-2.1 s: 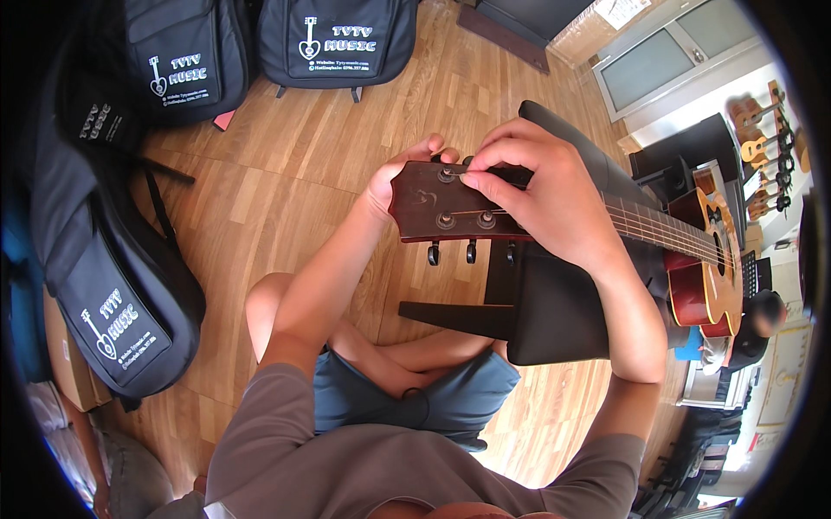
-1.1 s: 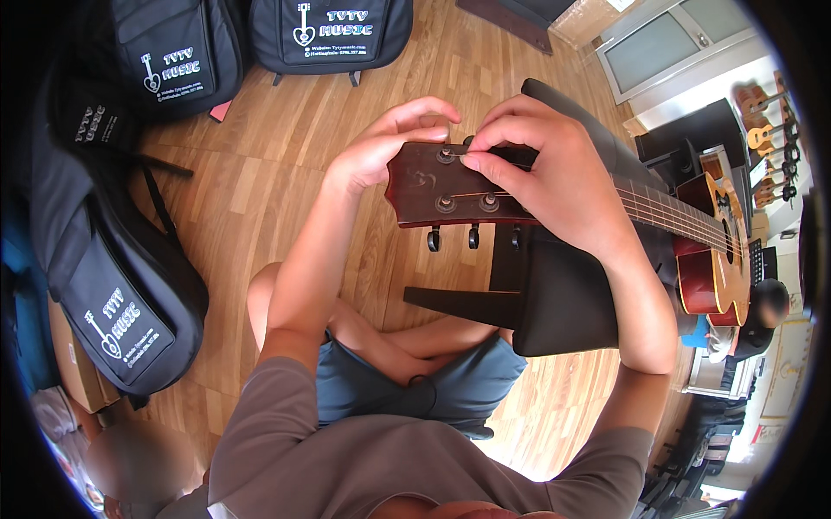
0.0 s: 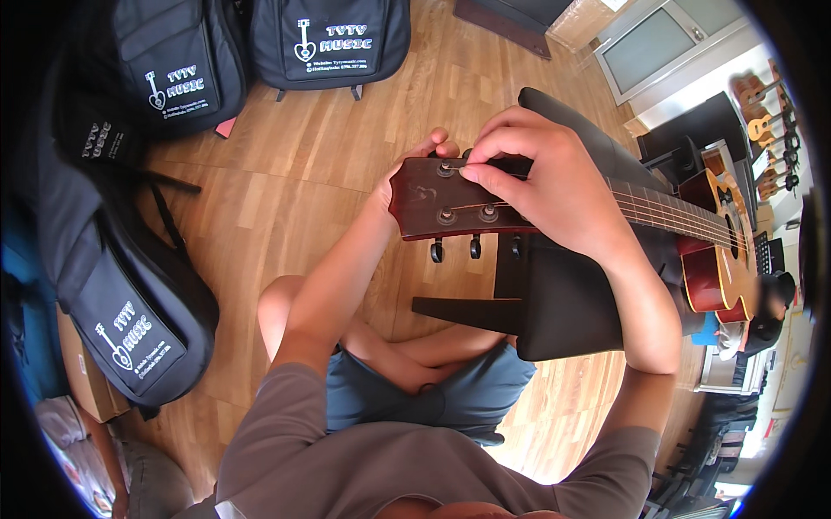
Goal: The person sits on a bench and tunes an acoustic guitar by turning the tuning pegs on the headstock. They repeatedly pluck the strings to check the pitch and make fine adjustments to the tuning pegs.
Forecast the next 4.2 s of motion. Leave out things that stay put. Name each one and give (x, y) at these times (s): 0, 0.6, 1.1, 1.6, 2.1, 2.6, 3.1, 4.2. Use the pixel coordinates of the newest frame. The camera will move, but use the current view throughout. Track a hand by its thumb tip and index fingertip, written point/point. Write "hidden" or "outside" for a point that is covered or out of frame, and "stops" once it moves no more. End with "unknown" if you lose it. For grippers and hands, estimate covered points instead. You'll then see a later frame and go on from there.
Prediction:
acoustic guitar: (653, 210) (668, 211) (671, 210) (680, 214) (691, 221) stops
left hand: (418, 156)/(432, 139) (437, 144)/(445, 136) (427, 141)/(443, 137) (424, 145)/(436, 140) (425, 146)/(435, 129) (419, 144)/(416, 136) (418, 151)/(419, 145) (434, 149)/(445, 128)
right hand: (476, 171)/(481, 162) (477, 159)/(479, 147) (488, 143)/(491, 135) (466, 165)/(474, 160) (464, 165)/(474, 164) (469, 171)/(474, 163) (462, 174)/(468, 167) (467, 176)/(473, 171)

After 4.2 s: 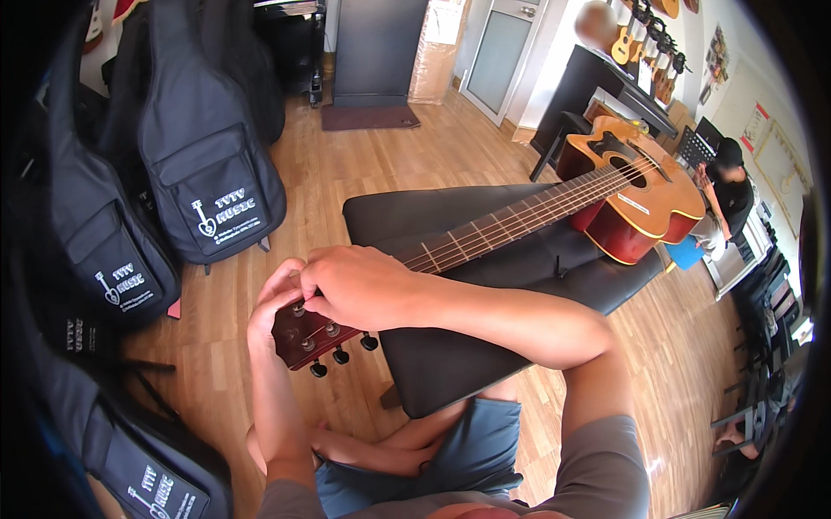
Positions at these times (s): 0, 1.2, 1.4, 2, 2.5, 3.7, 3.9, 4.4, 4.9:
acoustic guitar: (548, 205) (552, 202) (554, 204) (535, 213) (525, 215) (490, 228) (465, 245) (461, 245) (454, 253)
left hand: (300, 289)/(305, 267) (283, 285)/(293, 284) (286, 284)/(296, 282) (287, 291)/(301, 287) (290, 294)/(303, 276) (307, 281)/(318, 264) (305, 285)/(318, 266) (308, 301)/(312, 270) (305, 299)/(303, 285)

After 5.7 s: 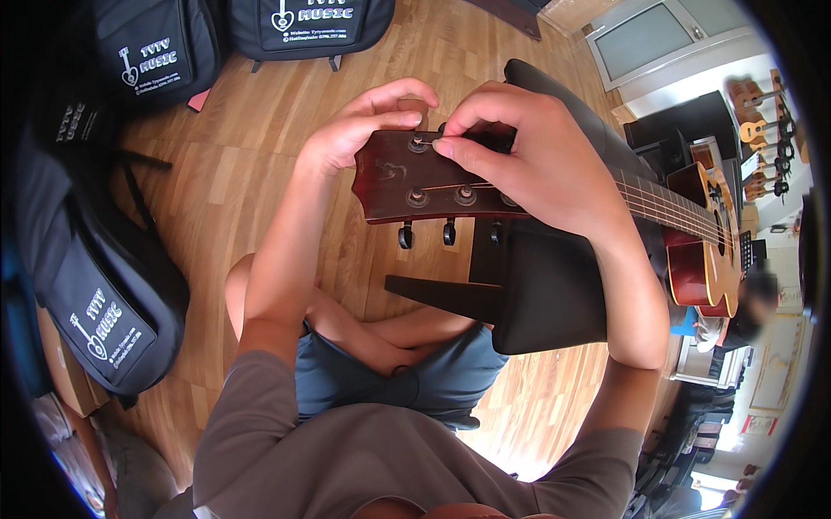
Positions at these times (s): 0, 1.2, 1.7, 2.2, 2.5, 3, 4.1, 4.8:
acoustic guitar: (656, 205) (661, 207) (693, 219) (684, 215) (653, 192) (697, 218) (680, 217) (673, 222)
left hand: (419, 116)/(432, 104) (376, 127)/(401, 111) (363, 108)/(394, 101) (339, 94)/(382, 94) (310, 72)/(364, 81) (272, 72)/(329, 84) (418, 115)/(423, 119) (425, 137)/(434, 137)
right hand: (454, 147)/(456, 134) (450, 144)/(440, 138) (618, 178)/(610, 159) (695, 208)/(690, 196) (735, 230)/(731, 215) (734, 242)/(731, 230) (687, 193)/(685, 181) (535, 137)/(535, 119)

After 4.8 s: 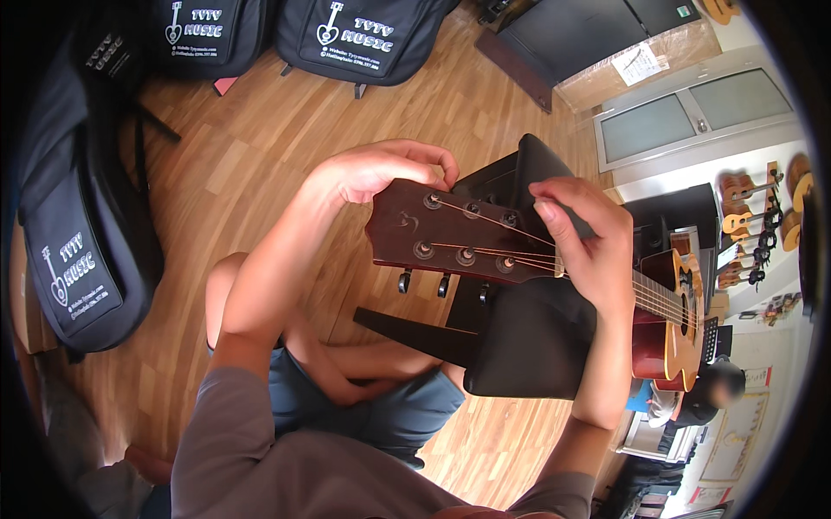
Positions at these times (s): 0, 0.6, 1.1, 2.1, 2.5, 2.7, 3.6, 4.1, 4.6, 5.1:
left hand: (442, 184)/(448, 185) (414, 156)/(422, 157) (391, 174)/(409, 159) (395, 165)/(421, 152) (395, 166)/(424, 157) (399, 164)/(426, 157) (413, 174)/(430, 158) (431, 164)/(448, 160) (435, 171)/(456, 161) (401, 167)/(427, 155)
right hand: (539, 205)/(542, 190) (528, 218)/(532, 207) (527, 230)/(533, 220) (529, 226)/(534, 215) (532, 224)/(536, 213) (531, 223)/(534, 213) (536, 219)/(537, 207) (538, 220)/(540, 206) (538, 219)/(540, 204) (543, 214)/(542, 200)

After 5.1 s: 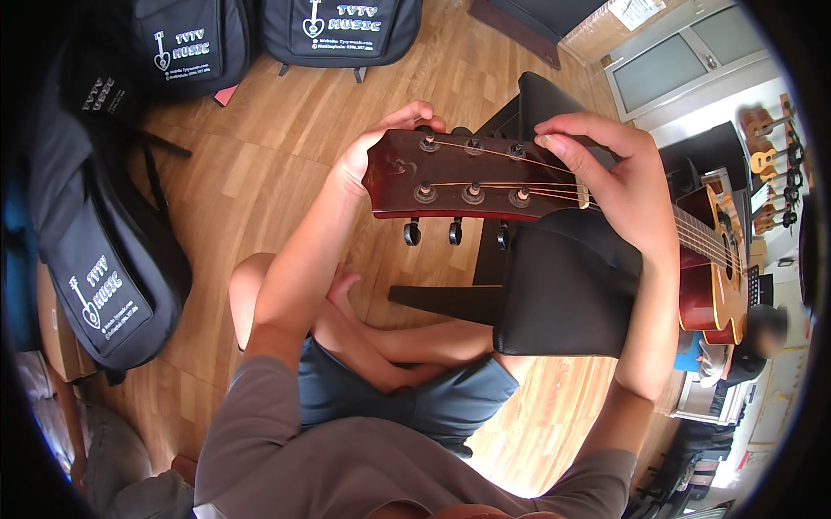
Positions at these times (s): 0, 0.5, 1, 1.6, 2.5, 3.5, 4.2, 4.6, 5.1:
left hand: (395, 129)/(422, 113) (401, 131)/(407, 121) (410, 131)/(429, 108) (400, 133)/(421, 113) (396, 132)/(425, 116) (393, 134)/(424, 118) (394, 122)/(408, 118) (360, 129)/(378, 111) (367, 135)/(387, 114)
right hand: (550, 144)/(547, 131) (553, 143)/(547, 133) (551, 145)/(546, 135) (549, 147)/(545, 133) (550, 159)/(557, 148) (557, 155)/(557, 146) (664, 206)/(662, 195) (704, 229)/(705, 222) (710, 228)/(710, 223)

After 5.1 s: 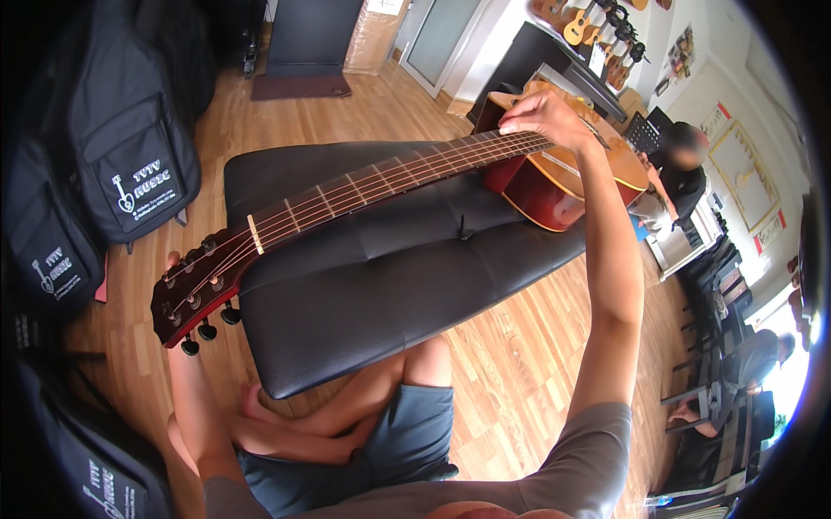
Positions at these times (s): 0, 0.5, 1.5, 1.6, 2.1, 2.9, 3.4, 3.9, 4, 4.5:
acoustic guitar: (461, 156) (437, 161) (407, 170) (407, 170) (404, 171) (492, 145) (510, 142) stops
left hand: (167, 287)/(172, 262) (168, 274)/(176, 258) (185, 263)/(192, 253) (186, 261)/(195, 250) (177, 267)/(196, 241) (117, 268)/(149, 269) (108, 257)/(148, 262) stops
right hand: (503, 128)/(504, 124) (507, 124)/(510, 122) (512, 98)/(514, 116) (512, 99)/(514, 116) (509, 131)/(510, 124) (556, 113)/(555, 126) (583, 111)/(573, 122) (566, 120)/(567, 121) (561, 123)/(564, 122) (558, 122)/(564, 118)

